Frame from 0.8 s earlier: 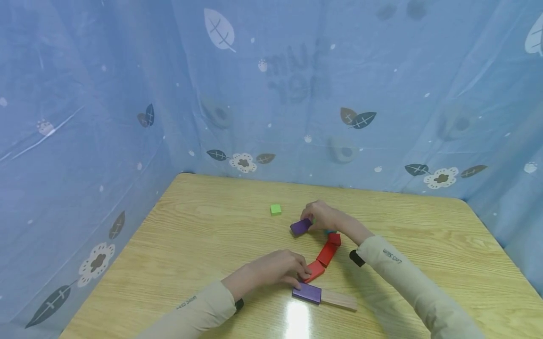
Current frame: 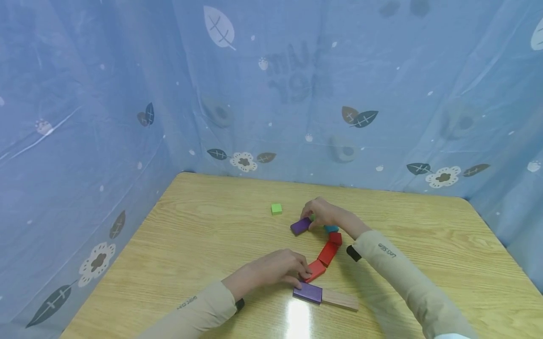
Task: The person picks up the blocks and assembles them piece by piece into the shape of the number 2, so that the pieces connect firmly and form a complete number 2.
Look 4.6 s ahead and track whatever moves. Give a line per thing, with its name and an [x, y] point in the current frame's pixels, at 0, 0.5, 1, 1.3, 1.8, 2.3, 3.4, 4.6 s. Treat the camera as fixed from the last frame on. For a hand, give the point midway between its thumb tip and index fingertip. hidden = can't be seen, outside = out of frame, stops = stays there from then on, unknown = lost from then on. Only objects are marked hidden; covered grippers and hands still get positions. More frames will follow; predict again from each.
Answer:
small lime green square block: [277, 208] [277, 208] [277, 208] [277, 208] [275, 209] [285, 190] [276, 220] [290, 241]
right hand: [305, 226] [306, 220] [291, 187] [286, 197] [274, 212] [283, 192] [275, 223] [290, 243]

